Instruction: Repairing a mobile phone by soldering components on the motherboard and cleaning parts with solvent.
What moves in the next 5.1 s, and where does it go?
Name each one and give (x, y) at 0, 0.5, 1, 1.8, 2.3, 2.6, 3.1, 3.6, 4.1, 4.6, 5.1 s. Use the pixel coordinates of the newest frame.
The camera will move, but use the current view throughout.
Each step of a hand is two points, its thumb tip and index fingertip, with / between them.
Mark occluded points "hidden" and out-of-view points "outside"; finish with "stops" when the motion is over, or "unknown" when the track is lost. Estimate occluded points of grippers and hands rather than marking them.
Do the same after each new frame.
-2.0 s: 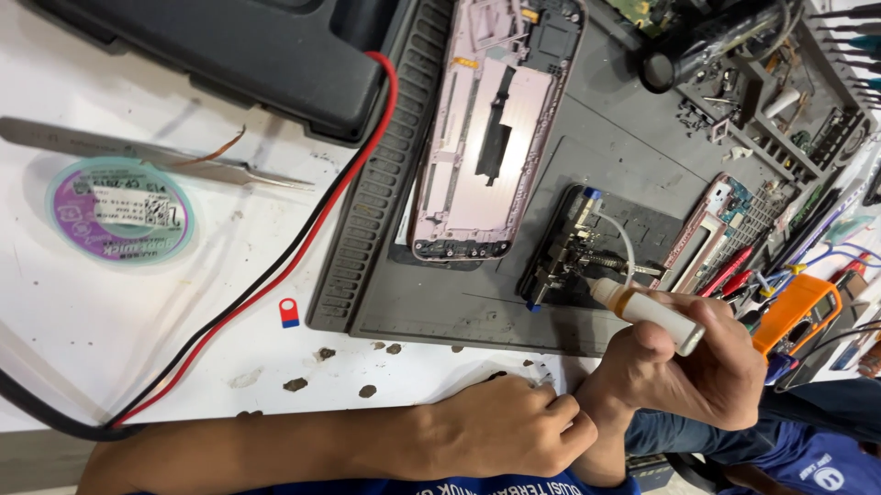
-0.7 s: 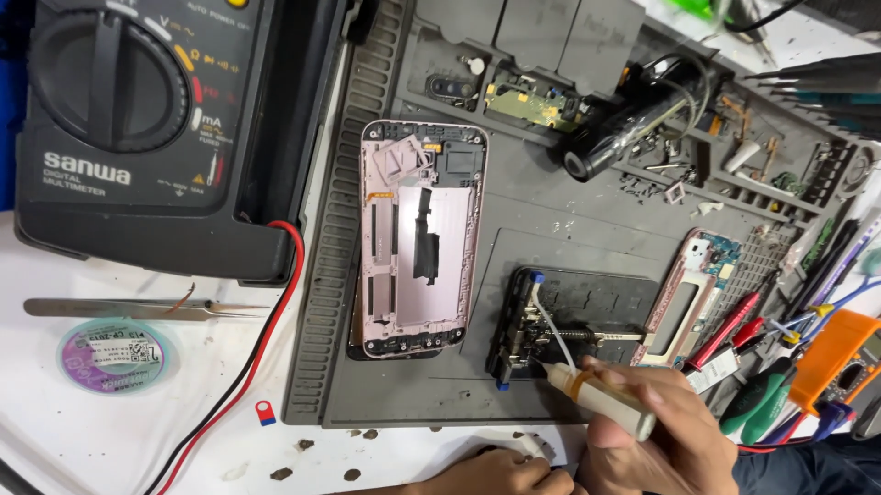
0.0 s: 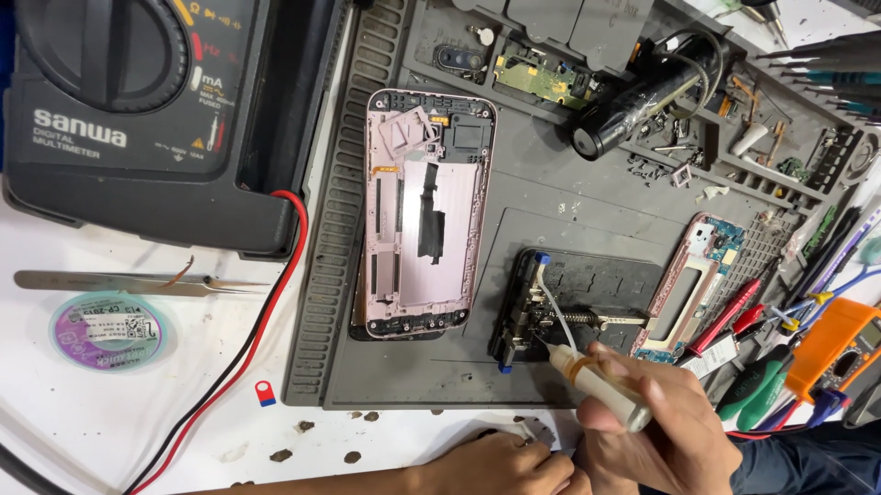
small needle-tip squeeze bottle: (602, 388) (602, 385) (595, 386) (597, 384) (593, 388) (610, 400) (588, 393) (588, 399) (582, 391) (591, 388) (695, 371)
left hand: (556, 473)/(560, 478) (554, 475)/(559, 477) (554, 476)/(559, 474) (554, 472)/(555, 478) (554, 474)/(564, 473) (555, 480)/(571, 469) (555, 475)/(571, 471) (556, 476)/(574, 470) (550, 465)/(567, 469) (548, 467)/(566, 471) outside/(563, 488)
right hand: (595, 426)/(646, 380) (592, 406)/(656, 373) (589, 414)/(646, 378) (583, 403)/(640, 377) (580, 410)/(630, 381) (599, 417)/(655, 400) (581, 417)/(629, 386) (583, 421)/(635, 396) (579, 421)/(633, 387) (588, 417)/(644, 387) (713, 421)/(742, 371)

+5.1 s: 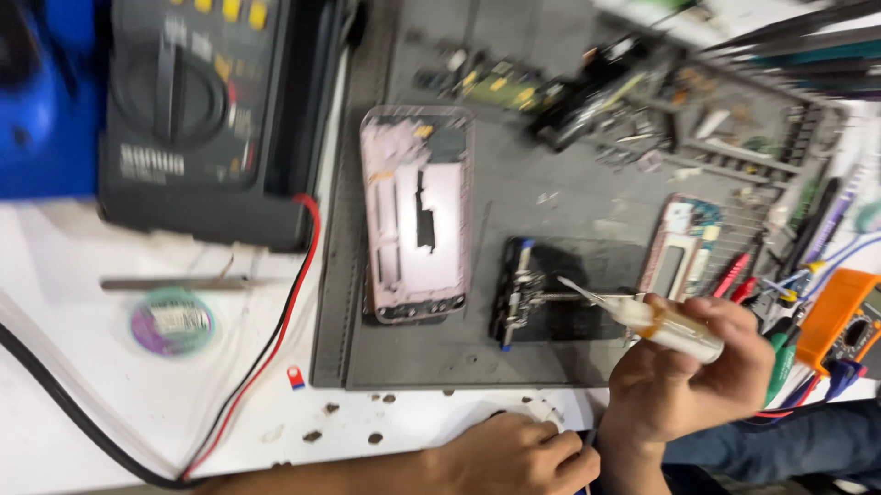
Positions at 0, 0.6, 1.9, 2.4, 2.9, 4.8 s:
small needle-tip squeeze bottle: (669, 329) outside hidden hidden hidden hidden
crumpled white tissue: hidden outside outside outside outside (762, 395)
left hand: (592, 465)/(570, 461) (620, 460)/(603, 462) (587, 439)/(584, 437) (606, 442)/(577, 428) (576, 430)/(576, 426) (604, 471)/(588, 467)
right hand: (684, 368)/(714, 326) outside (861, 420)/outside (605, 289)/(565, 190) outside (756, 383)/(764, 385)

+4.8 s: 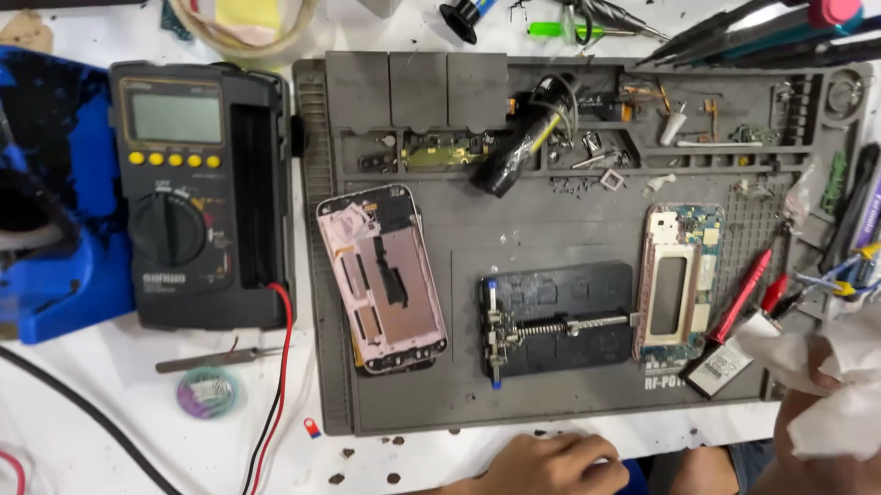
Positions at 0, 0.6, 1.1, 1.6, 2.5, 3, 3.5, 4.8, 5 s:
crumpled white tissue: (829, 385) (809, 381) hidden hidden hidden hidden hidden (523, 38) (523, 38)
left hand: (622, 480)/(610, 477) outside/(632, 464) (620, 463)/(616, 453) (628, 493)/(617, 483) outside outside outside outside (575, 481)/(573, 482)
right hand: (826, 371)/(833, 374) (793, 384)/(778, 340) (470, 6)/outside (476, 131)/(441, 83) outside unknown

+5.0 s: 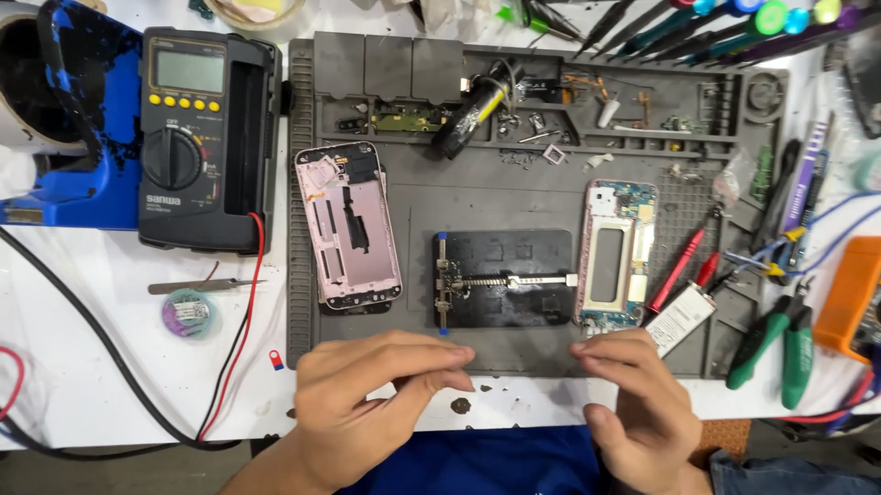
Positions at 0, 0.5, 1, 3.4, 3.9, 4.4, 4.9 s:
black-handled soldering iron: hidden hidden hidden hidden (720, 322) (689, 312) (680, 307)
left hand: (467, 366)/(462, 361) (455, 359)/(453, 354) (420, 347)/(430, 336) (424, 299)/(420, 288) (421, 288)/(424, 287) (426, 286)/(409, 246) (428, 281)/(398, 232)
right hand: (593, 409)/(587, 364) (521, 395)/(520, 375) (601, 420)/(594, 406) unknown

